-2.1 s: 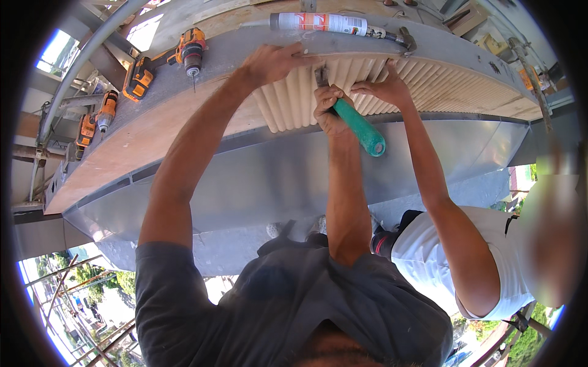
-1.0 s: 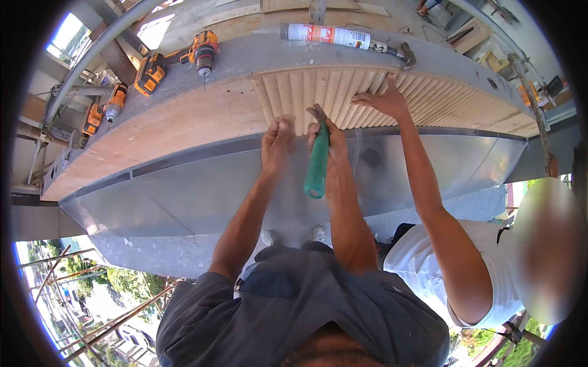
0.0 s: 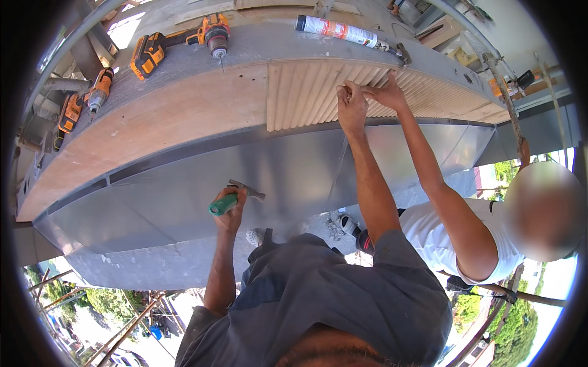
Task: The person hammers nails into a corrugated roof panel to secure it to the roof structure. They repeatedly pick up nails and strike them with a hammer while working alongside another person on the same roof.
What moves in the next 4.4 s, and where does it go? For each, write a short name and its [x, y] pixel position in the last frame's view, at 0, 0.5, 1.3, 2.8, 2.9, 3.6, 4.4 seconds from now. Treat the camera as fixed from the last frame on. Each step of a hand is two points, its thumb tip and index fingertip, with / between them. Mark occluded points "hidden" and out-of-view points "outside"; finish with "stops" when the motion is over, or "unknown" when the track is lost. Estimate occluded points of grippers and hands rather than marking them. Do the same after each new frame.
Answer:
green-handled claw hammer: [231, 198] [239, 223] [297, 148] [321, 156] [323, 149] [312, 134] [327, 120]
left hand: [243, 191]/[238, 193] [248, 216]/[243, 218] [300, 154]/[291, 155] [329, 102]/[327, 110] [326, 96]/[326, 101] [332, 98]/[334, 84] [336, 72]/[339, 70]
right hand: [339, 91]/[344, 86] [338, 73]/[338, 71] [338, 68]/[330, 75] [300, 200]/[302, 180] [328, 186]/[334, 160] [336, 111]/[331, 107] [350, 90]/[344, 93]

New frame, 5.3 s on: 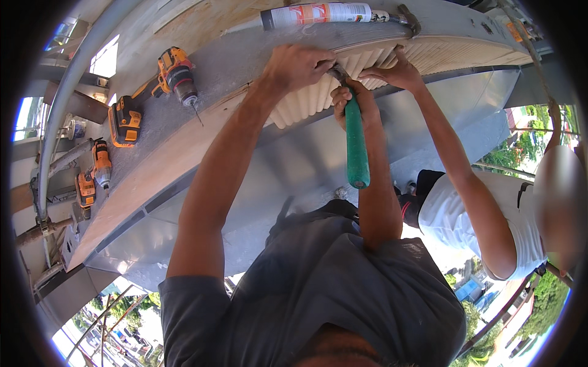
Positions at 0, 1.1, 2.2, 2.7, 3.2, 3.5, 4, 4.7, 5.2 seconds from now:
green-handled claw hammer: [353, 119] [311, 117] [312, 116] [324, 113] [334, 108] [332, 107] [335, 108] [336, 103] [338, 102]
right hand: [351, 78]/[347, 85] [329, 84]/[332, 86] [326, 83]/[334, 86] [326, 88]/[341, 85] [328, 89]/[343, 85] [325, 91]/[340, 89] [330, 91]/[332, 95] [323, 97]/[332, 91] [331, 96]/[332, 79]

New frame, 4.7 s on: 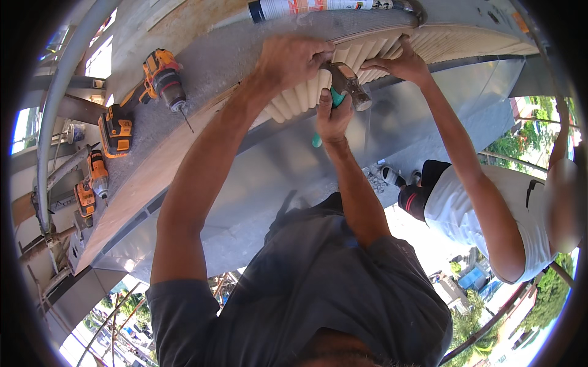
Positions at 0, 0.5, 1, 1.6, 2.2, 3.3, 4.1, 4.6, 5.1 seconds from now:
green-handled claw hammer: [336, 97] [338, 97] [337, 97] [381, 122] [358, 107] [346, 203] [357, 231] [368, 238] [365, 238]
left hand: [318, 53]/[328, 47] [323, 57]/[330, 51] [321, 57]/[330, 48] [321, 55]/[328, 48] [320, 52]/[326, 47] [308, 52]/[310, 40] [329, 46]/[318, 37] [273, 211]/[275, 211] [281, 202]/[284, 198]
right hand: [322, 91]/[332, 84] [330, 91]/[331, 72] [323, 96]/[323, 93] [367, 100]/[368, 110] [342, 81]/[344, 91] [339, 207]/[343, 202] [354, 232]/[359, 229] [361, 241]/[367, 237] [357, 241]/[363, 232]

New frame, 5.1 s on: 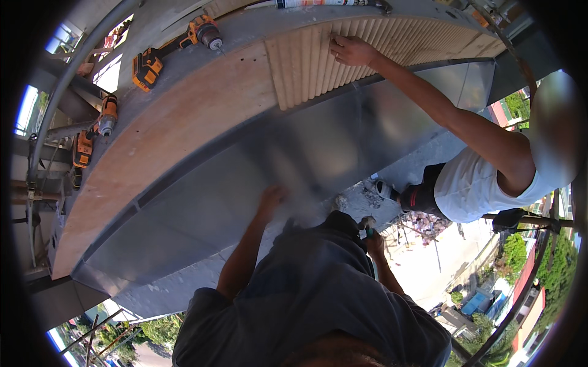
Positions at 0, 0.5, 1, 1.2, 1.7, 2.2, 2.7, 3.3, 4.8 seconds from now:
green-handled claw hammer: [370, 235] [366, 253] [369, 256] [369, 239] [373, 197] [368, 188] [368, 192] [362, 195] [324, 181]
left hand: [282, 190]/[285, 189] [300, 202]/[300, 203] [290, 200]/[291, 201] [282, 179]/[287, 181] [319, 146]/[329, 139] [330, 206]/[330, 204] [318, 220]/[320, 218] [305, 236]/[304, 237] [331, 31]/[335, 28]
right hand: [363, 238]/[368, 230] [359, 255]/[357, 252] [359, 252]/[356, 250] [362, 240]/[360, 236] [373, 207]/[376, 198] [369, 198]/[371, 186] [371, 204]/[372, 195] [364, 207]/[366, 198] [319, 173]/[321, 167]

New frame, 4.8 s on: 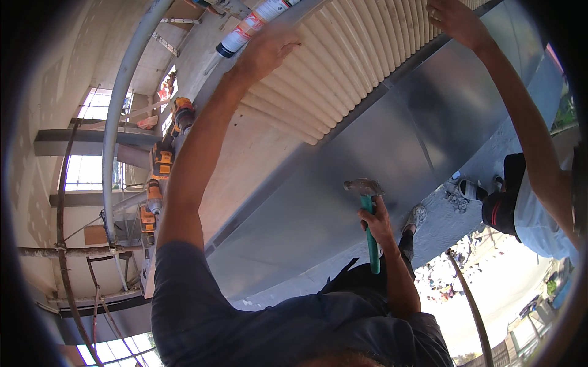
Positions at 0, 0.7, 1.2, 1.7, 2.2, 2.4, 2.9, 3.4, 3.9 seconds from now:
green-handled claw hammer: [369, 218] [362, 142] [332, 92] [343, 94] [324, 94] [341, 94] [338, 90] [327, 93] [334, 94]
right hand: [361, 211]/[365, 201] [350, 145]/[328, 134] [321, 109]/[316, 116] stops

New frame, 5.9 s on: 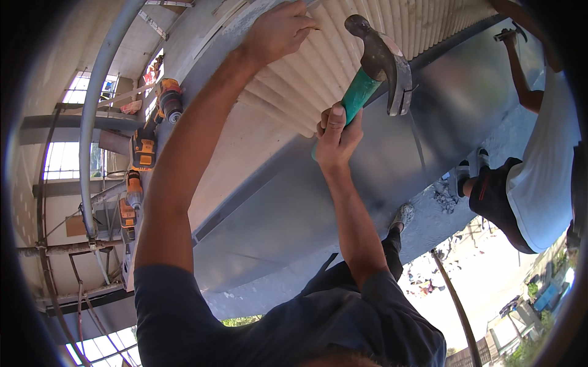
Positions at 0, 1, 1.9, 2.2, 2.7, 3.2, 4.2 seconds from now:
green-handled claw hammer: [361, 90] [349, 83] [355, 84] [359, 86] [338, 80] [363, 84] [366, 85]
left hand: [306, 31]/[316, 26] [313, 28]/[312, 23] [313, 26]/[313, 20] [312, 26]/[313, 20] [315, 27]/[314, 10] [314, 26]/[303, 3] [311, 26]/[302, 4]
right hand: [335, 100]/[333, 108] [329, 93]/[327, 101] [334, 92]/[330, 103] [336, 95]/[329, 104] [324, 93]/[322, 104] [338, 95]/[330, 103] [340, 93]/[333, 100]

